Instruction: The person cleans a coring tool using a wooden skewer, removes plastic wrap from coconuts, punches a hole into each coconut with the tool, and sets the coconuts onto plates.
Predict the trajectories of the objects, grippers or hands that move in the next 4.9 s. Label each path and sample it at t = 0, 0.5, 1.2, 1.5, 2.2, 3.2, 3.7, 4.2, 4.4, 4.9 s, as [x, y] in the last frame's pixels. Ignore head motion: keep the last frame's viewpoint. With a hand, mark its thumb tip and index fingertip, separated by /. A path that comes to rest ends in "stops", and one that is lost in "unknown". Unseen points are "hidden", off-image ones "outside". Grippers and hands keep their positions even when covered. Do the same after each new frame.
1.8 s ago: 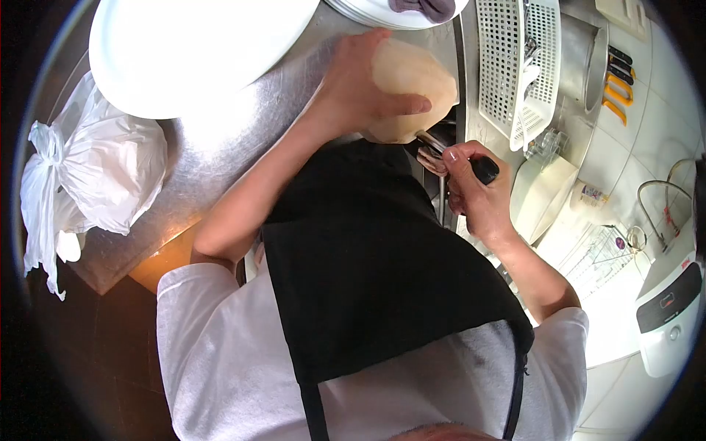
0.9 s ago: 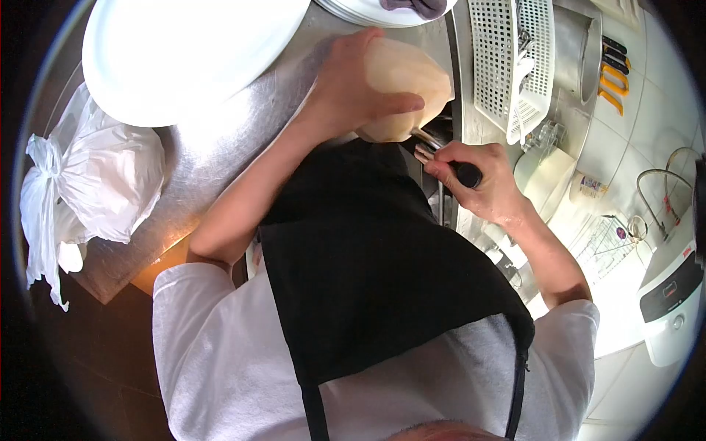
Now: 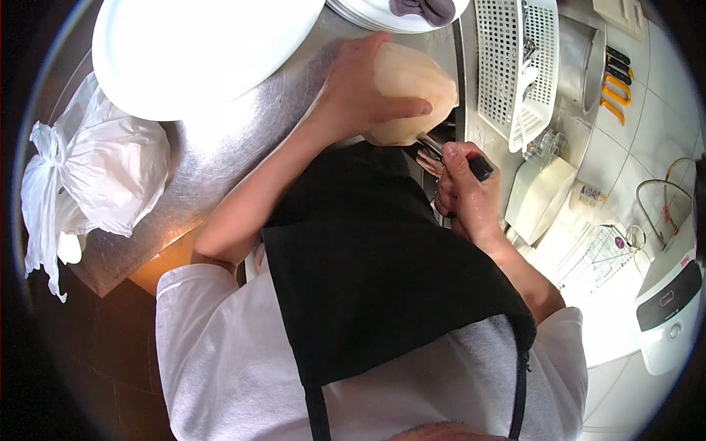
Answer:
peeled coconut: [409, 93] [410, 97] [411, 105] [411, 100] [421, 122] [426, 126] [412, 116] [405, 105] [406, 106] [420, 110]
black-handled metal coring tool: [460, 158] [456, 155] [453, 146] [446, 133] hidden [460, 205] [479, 174] [480, 174] [472, 182] [472, 182]
left hand: [417, 106]/[386, 37] [424, 112]/[392, 48] [422, 118]/[403, 46] [420, 111]/[400, 42] [393, 150]/[454, 100] [422, 130]/[439, 81] [426, 130]/[414, 55] [417, 113]/[389, 56] [416, 113]/[391, 60] [400, 76]/[391, 60]
right hand: [448, 148]/[440, 161] [448, 146]/[436, 161] [431, 144]/[434, 156] [424, 134]/[422, 148] [519, 377]/[522, 368] [466, 229]/[473, 216] [468, 188]/[483, 184] [476, 185]/[496, 189] [493, 185]/[512, 193] [460, 144]/[444, 113]

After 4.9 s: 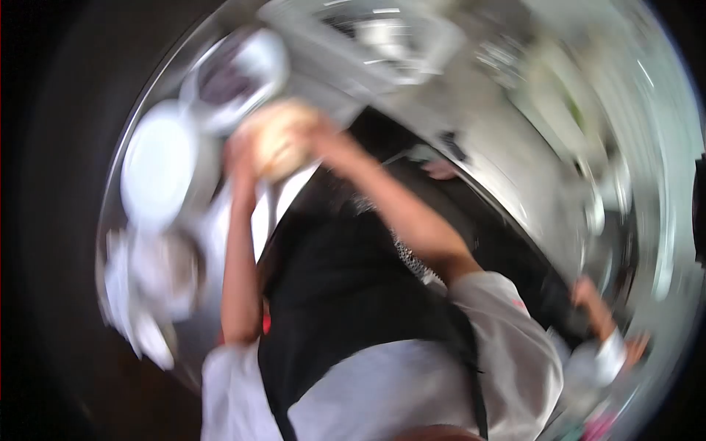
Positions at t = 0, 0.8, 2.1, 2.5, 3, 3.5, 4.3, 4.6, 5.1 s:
peeled coconut: [278, 140] [246, 167] [146, 383] [137, 355] [139, 352] [140, 348] [135, 347] [131, 341] [138, 325]
small white plate: [154, 342] [154, 342] [154, 342] [154, 342] [154, 342] [150, 338] [144, 348] [141, 342] [144, 321]
stack of small white plates: hidden [163, 353] [163, 353] [163, 353] [163, 353] [163, 353] [159, 348] [163, 349] [184, 366]
left hand: [247, 137]/[256, 133] [254, 185]/[226, 165] [140, 394]/[140, 386] [128, 366]/[132, 356] [133, 359]/[138, 350] [134, 359]/[138, 350] [152, 366]/[152, 365] [166, 367]/[158, 368] [171, 377]/[159, 376]
right hand: [293, 130]/[288, 127] [300, 116]/[298, 110] [139, 388]/[139, 364] [128, 360]/[132, 329] [130, 343]/[133, 321] [154, 325]/[153, 315] [146, 338]/[142, 326] [145, 332]/[141, 321] [151, 316]/[147, 303]

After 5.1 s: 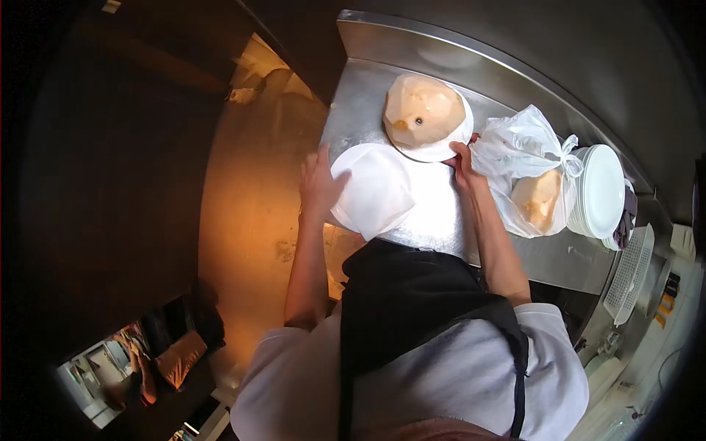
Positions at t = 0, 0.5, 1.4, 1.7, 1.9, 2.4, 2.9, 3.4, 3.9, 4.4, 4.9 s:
peeled coconut: [424, 111] [417, 99] [422, 102] stops
peeled coconut: [538, 200] [538, 200] [538, 203] [524, 234] [554, 260] [562, 267] [559, 269] [559, 268] [559, 267] [559, 265] [559, 272]
white plastic bag: [527, 165] [527, 165] [526, 174] [525, 166] [503, 187] [531, 192] [519, 184] stops
small white plate: [432, 123] [424, 118] [446, 130] stops
clear plastic wrap: hidden hidden [542, 205] [531, 237] [562, 263] [568, 267] [559, 261] [562, 260] [564, 257] [564, 258] [560, 263]
left hand: [348, 171]/[329, 141] [395, 120]/[372, 89] [540, 173]/[534, 170] [543, 169]/[542, 171] [530, 206]/[529, 199] [568, 225]/[568, 211] [561, 250]/[558, 243] [566, 248]/[567, 243] stops
right hand: [450, 142]/[459, 131] [446, 135]/[448, 140] [572, 207]/[555, 201] [562, 220]/[542, 208] [571, 252]/[570, 223] [566, 281]/[583, 255] [565, 273]/[578, 258] [565, 270]/[579, 255] stops

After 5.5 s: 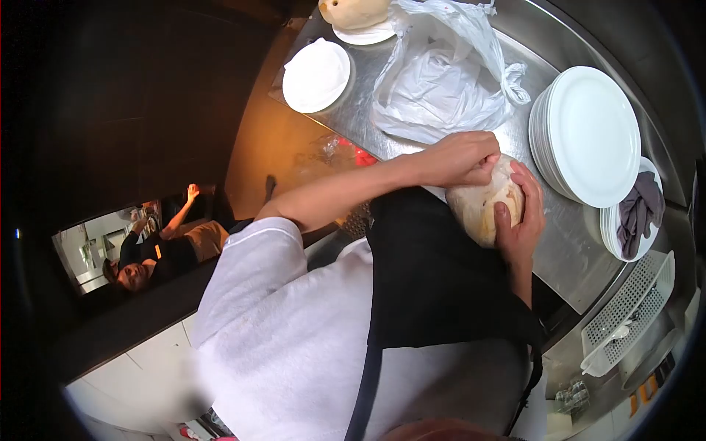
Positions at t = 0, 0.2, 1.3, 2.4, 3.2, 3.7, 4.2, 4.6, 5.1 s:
peeled coconut: [487, 203] [495, 198] [526, 224] [526, 202] [531, 193] [537, 160] [511, 173] [540, 168] [580, 225]
clear plastic wrap: [485, 187] [495, 183] [495, 216] [510, 201] [467, 201] [477, 171] [476, 180] [474, 156] [554, 227]
left hand: [487, 169]/[486, 161] [492, 161]/[493, 156] [469, 235]/[463, 219] [494, 206]/[481, 189] [434, 206]/[428, 197] [477, 162]/[463, 159] [465, 161]/[455, 163] [474, 142]/[476, 149] [553, 187]/[554, 188]
right hand: [499, 200]/[516, 176] [504, 196]/[520, 170] [516, 221]/[527, 200] [544, 251]/[550, 248] [541, 191]/[536, 176] [543, 173]/[547, 157] [556, 181]/[559, 171] [504, 196]/[540, 159] [568, 242]/[597, 230]

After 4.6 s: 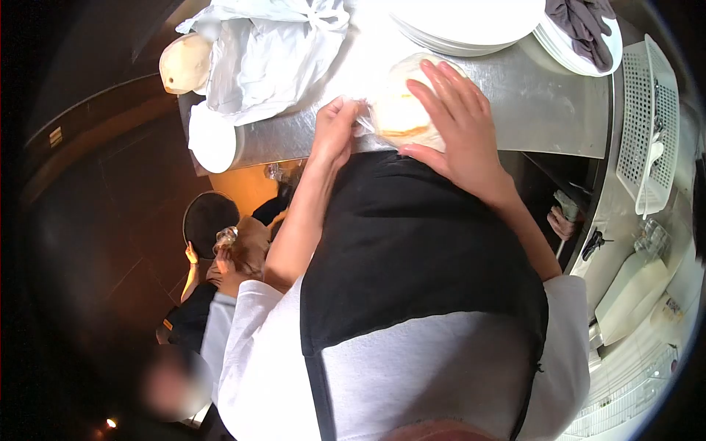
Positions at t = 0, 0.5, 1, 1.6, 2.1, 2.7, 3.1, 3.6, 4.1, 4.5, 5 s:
peeled coconut: [415, 105] [518, 124] [540, 133] [532, 143] [523, 142] [533, 124] [536, 152] [542, 138] [565, 153] [572, 151] [609, 214]
black-handled metal coring tool: [595, 243] [595, 243] [595, 243] [595, 243] [595, 243] [595, 243] [595, 243] [595, 243] [595, 243] [595, 243] [600, 272]
clear plastic wrap: [365, 121] [481, 142] [479, 144] [477, 148] [495, 174] [491, 130] [450, 111] [402, 88] stops
left hand: [360, 103]/[367, 106] [461, 94]/[464, 92] [496, 110]/[488, 106] [473, 142]/[463, 135] [508, 164]/[513, 170] [493, 142]/[484, 111] [428, 97]/[425, 95] [367, 110]/[348, 80] [521, 160]/[513, 156] [563, 152]/[564, 130] [610, 215]/[617, 202]
right hand: [409, 149]/[415, 87] [523, 140]/[553, 102] [543, 120]/[558, 89] [543, 121]/[550, 91] [535, 125]/[562, 104] [575, 106]/[569, 90] [541, 146]/[582, 114] [531, 148]/[580, 112] [666, 210]/[668, 205] [642, 260]/[641, 259] [598, 282]/[607, 276]

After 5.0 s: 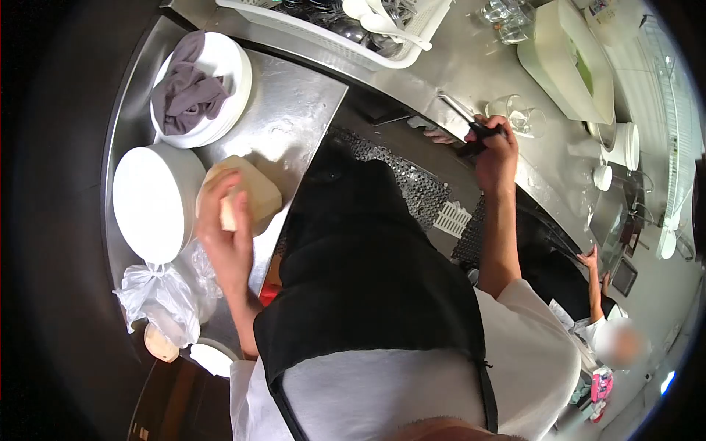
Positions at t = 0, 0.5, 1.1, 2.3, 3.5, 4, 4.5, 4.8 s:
peeled coconut: [242, 196] [214, 232] [218, 227] [226, 227] [221, 221] [219, 221] [213, 221] [209, 223]
black-handled metal coring tool: [477, 129] [414, 177] [316, 193] [286, 240] [278, 246] [282, 246] [279, 240] [281, 223]
left hand: [246, 192]/[241, 176] [303, 233]/[299, 217] [244, 241]/[199, 218] [228, 221]/[204, 207] [230, 221]/[215, 200] [231, 220]/[214, 200] stops
right hand: [480, 141]/[480, 123] [436, 199]/[414, 168] [300, 211]/[304, 192] [275, 256]/[267, 246] [267, 255]/[251, 249] [269, 269]/[266, 262] [264, 258]/[260, 257] [265, 243]/[265, 243]

